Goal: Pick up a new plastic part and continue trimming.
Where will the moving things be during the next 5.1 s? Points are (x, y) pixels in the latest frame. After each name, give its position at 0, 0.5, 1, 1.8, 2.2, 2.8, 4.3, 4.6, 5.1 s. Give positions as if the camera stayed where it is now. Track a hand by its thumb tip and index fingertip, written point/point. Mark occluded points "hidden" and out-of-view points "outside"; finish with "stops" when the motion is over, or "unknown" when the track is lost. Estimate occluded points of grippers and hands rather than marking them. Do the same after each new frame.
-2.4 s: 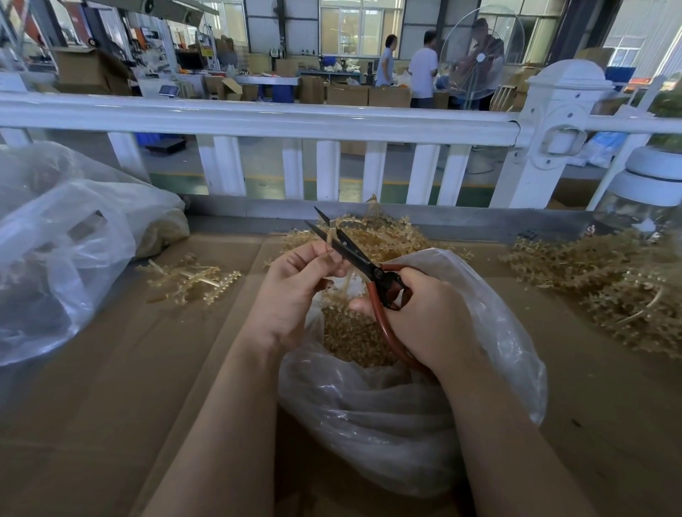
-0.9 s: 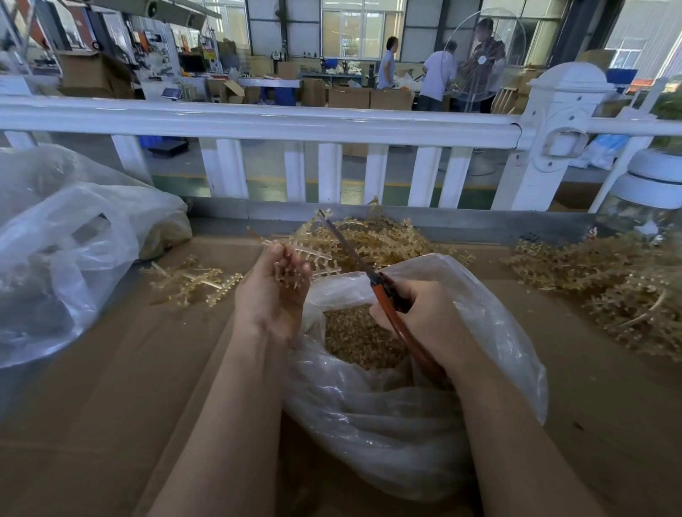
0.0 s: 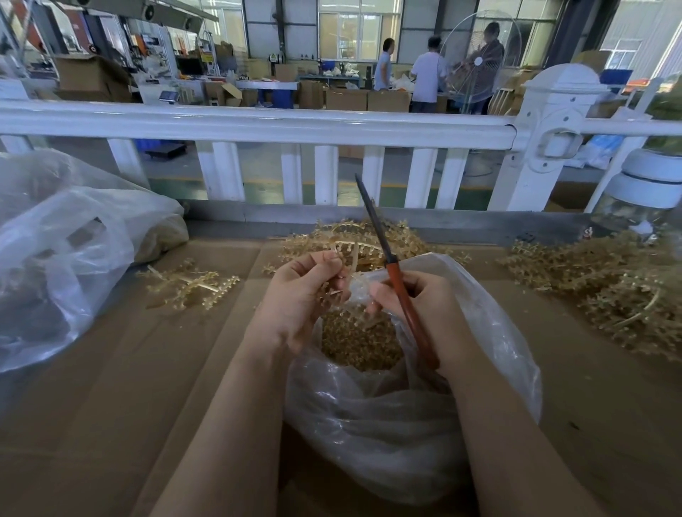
red-handled scissors: (395, 273) (428, 254) (420, 255) (377, 289) (376, 290) (377, 288) (392, 272) (392, 269) (378, 284)
gold plastic sprig: (343, 290) (366, 268) (347, 257) (310, 242) (311, 241) (314, 240) (357, 269) (349, 264) (321, 250)
left hand: (341, 263)/(344, 265) (384, 294)/(382, 289) (348, 269)/(354, 267) (329, 262)/(325, 254) (330, 261)/(327, 251) (327, 263)/(326, 261) (365, 290)/(361, 280) (357, 267)/(356, 280) (328, 258)/(339, 265)
right hand: (368, 283)/(369, 296) (397, 267)/(390, 284) (386, 262)/(389, 274) (348, 305)/(372, 285) (349, 302)/(368, 283) (350, 300)/(370, 287) (364, 280)/(368, 292) (366, 279)/(371, 289) (349, 300)/(377, 279)

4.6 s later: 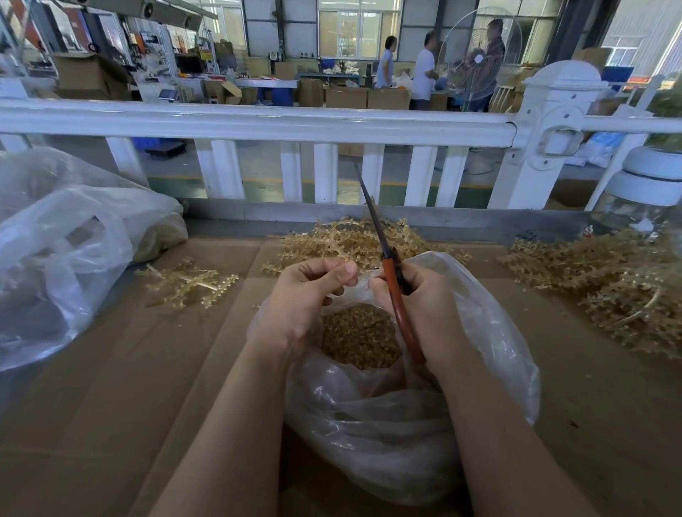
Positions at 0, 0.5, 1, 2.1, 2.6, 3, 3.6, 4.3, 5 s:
red-handled scissors: (392, 268) (379, 283) (378, 284) (379, 283) (379, 283) (379, 279) (384, 269) (375, 285) (376, 284)
gold plastic sprig: (350, 262) (321, 249) (320, 250) (327, 251) (329, 251) (336, 260) (352, 270) (329, 260) (332, 258)
left hand: (357, 265)/(356, 279) (328, 257)/(339, 263) (329, 257)/(342, 263) (330, 259)/(334, 268) (331, 255)/(332, 264) (334, 258)/(336, 270) (356, 265)/(355, 279) (328, 261)/(326, 267) (338, 265)/(339, 264)
right hand: (366, 278)/(371, 287) (349, 298)/(378, 277) (353, 297)/(382, 289) (353, 296)/(384, 288) (353, 293)/(384, 294) (353, 292)/(372, 286) (367, 278)/(376, 289) (347, 301)/(372, 280) (351, 299)/(382, 297)

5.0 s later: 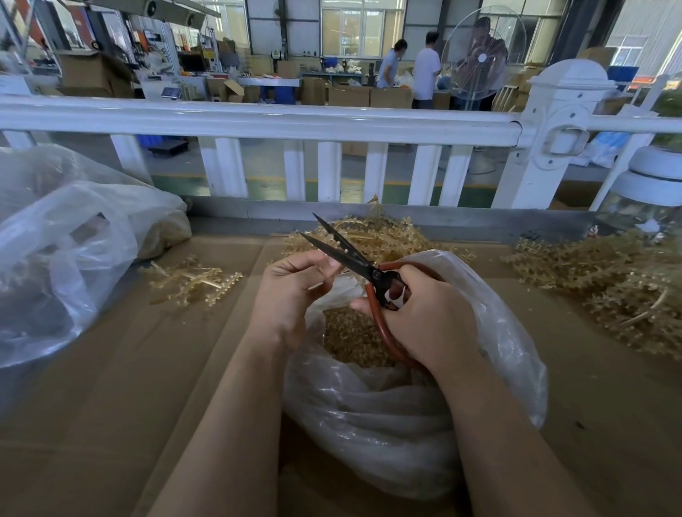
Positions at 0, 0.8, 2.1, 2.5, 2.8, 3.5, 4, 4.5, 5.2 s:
left hand: (343, 263)/(344, 262) (344, 264)/(346, 264) (324, 250)/(328, 260) (328, 257)/(334, 256) (327, 253)/(336, 255) (317, 249)/(318, 247) (335, 258)/(344, 262) stops
right hand: (355, 297)/(386, 296) (355, 295)/(380, 289) (352, 301)/(375, 283) (350, 307)/(371, 278) (348, 310)/(367, 277) (358, 292)/(378, 288) (347, 302)/(370, 278) (350, 299)/(371, 280) (351, 298)/(376, 287)

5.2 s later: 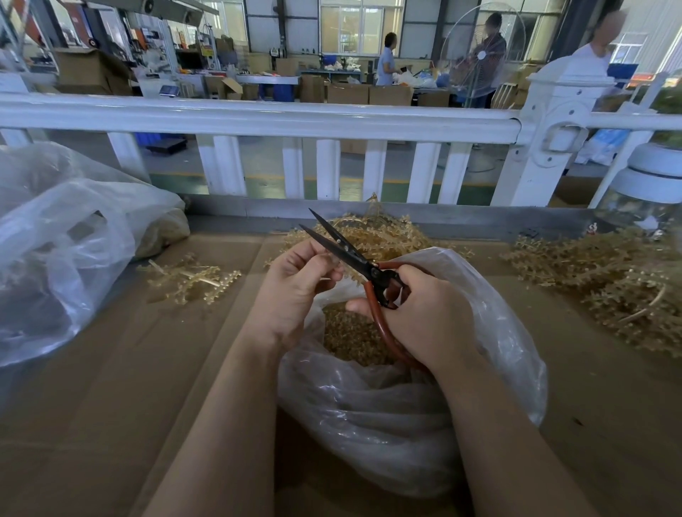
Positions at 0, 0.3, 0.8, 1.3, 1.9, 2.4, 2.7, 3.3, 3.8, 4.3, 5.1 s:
red-handled scissors: (378, 280) (378, 281) (378, 283) (386, 273) (421, 249) (434, 241) (430, 244) (380, 278) stops
gold plastic sprig: (343, 261) (343, 261) (344, 262) (342, 266) (353, 277) (370, 269) (335, 233) (298, 224) (296, 227) (295, 227) (309, 225)
left hand: (335, 259)/(343, 261) (337, 258)/(343, 258) (337, 258)/(342, 256) (328, 253)/(331, 254) (330, 259)/(338, 267) (361, 290)/(370, 297) (337, 250)/(350, 254) (326, 244)/(324, 230) (324, 246)/(328, 236) (327, 245)/(329, 236) (333, 244)/(340, 251)
right hand: (349, 297)/(375, 285) (351, 297)/(373, 283) (350, 298)/(372, 284) (358, 287)/(375, 291) (385, 270)/(386, 268) (393, 266)/(395, 256) (396, 259)/(394, 256) (353, 291)/(372, 278) (350, 295)/(377, 277) (352, 294)/(381, 288) (355, 292)/(381, 285)

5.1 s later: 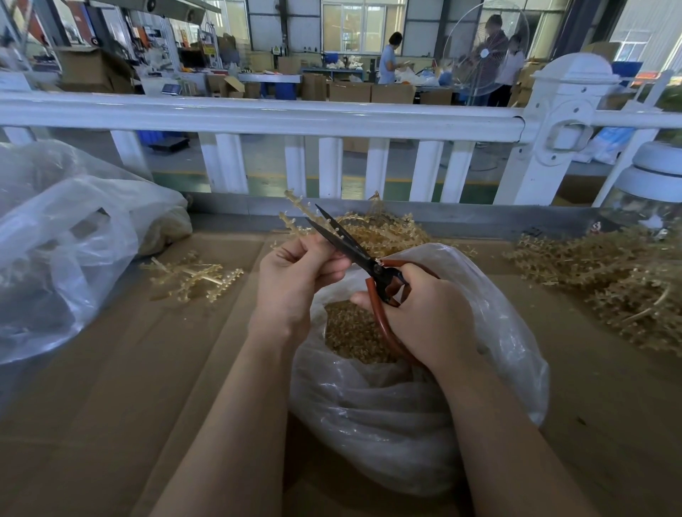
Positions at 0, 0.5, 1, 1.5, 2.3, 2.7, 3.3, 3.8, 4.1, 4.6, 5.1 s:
red-handled scissors: (380, 277) (380, 278) (380, 277) (381, 277) (399, 263) (399, 261) (394, 262) (377, 277) stops
gold plastic sprig: (310, 224) (309, 224) (313, 226) (313, 225) (357, 271) (352, 259) (348, 257) (326, 252) (328, 253) (333, 256) (336, 256)
left hand: (334, 243)/(341, 249) (331, 241)/(340, 244) (336, 244)/(342, 247) (335, 244)/(343, 248) (370, 272)/(372, 272) (366, 254)/(329, 254) (355, 255)/(357, 262) (328, 242)/(343, 241) (333, 242)/(345, 239) (327, 248)/(340, 249) (336, 254)/(347, 246)
right hand: (355, 291)/(382, 284) (352, 295)/(372, 281) (356, 292)/(384, 293) (357, 293)/(386, 291) (373, 269)/(377, 286) (375, 270)/(375, 287) (370, 269)/(376, 291) (350, 292)/(375, 274) stops

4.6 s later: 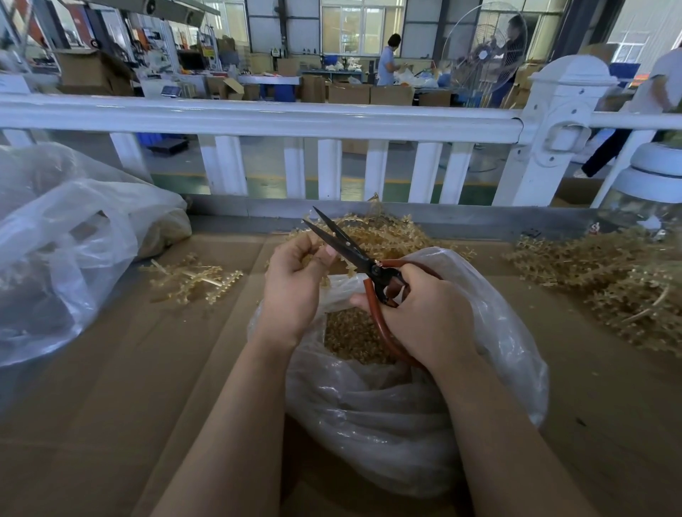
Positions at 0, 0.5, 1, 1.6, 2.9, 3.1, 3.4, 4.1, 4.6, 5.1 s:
gold plastic sprig: (335, 256) (338, 257) (341, 257) (341, 263) (340, 267) stops
left hand: (328, 249)/(341, 249) (337, 255)/(349, 246) (341, 254)/(354, 251) (333, 244)/(341, 245) (338, 258)/(346, 245) (338, 260)/(344, 246) (337, 263)/(344, 247) (334, 248)/(352, 245) (336, 245)/(354, 241) (333, 247)/(348, 245)
right hand: (354, 293)/(386, 291) (356, 292)/(386, 284) (358, 290)/(390, 289) (359, 292)/(391, 295) (369, 285)/(389, 291) (356, 291)/(384, 293) (362, 286)/(388, 295) (368, 284)/(387, 292) stops

